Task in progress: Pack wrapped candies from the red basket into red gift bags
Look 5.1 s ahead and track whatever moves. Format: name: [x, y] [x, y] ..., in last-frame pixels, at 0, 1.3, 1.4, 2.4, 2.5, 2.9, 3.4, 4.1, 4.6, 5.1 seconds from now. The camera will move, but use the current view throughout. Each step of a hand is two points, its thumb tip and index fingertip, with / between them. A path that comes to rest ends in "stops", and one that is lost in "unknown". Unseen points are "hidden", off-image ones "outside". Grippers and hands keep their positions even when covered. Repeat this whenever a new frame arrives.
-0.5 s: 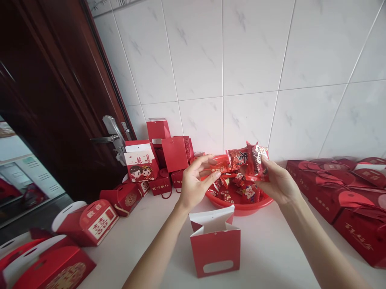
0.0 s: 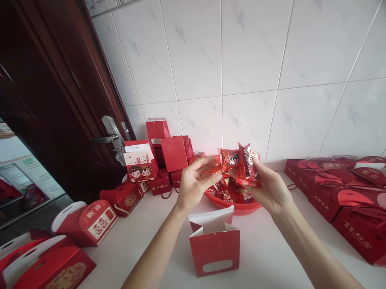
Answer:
bunch of red wrapped candies: [240, 163] [238, 170] [239, 170] [241, 169] [241, 169] [241, 171] [242, 169] [249, 170] [237, 183] [236, 189]
red gift bag with oval window: [215, 246] [215, 246] [215, 246] [215, 246] [215, 246] [215, 246] [215, 246] [217, 240] [221, 227] [221, 229]
left hand: [224, 175]/[218, 160] [226, 178]/[225, 171] [228, 180]/[226, 171] [220, 174]/[220, 170] [221, 175]/[221, 170] [219, 171]/[219, 171] [218, 171]/[218, 172] [208, 216]/[212, 223] [216, 214]/[222, 198] [217, 212]/[222, 201]
right hand: [251, 155]/[244, 152] [230, 173]/[232, 168] [230, 175]/[234, 169] [233, 172]/[239, 169] [234, 172]/[240, 169] [232, 174]/[237, 170] [235, 171]/[242, 170] [242, 172]/[250, 168] [232, 188]/[233, 182] [229, 193]/[224, 183]

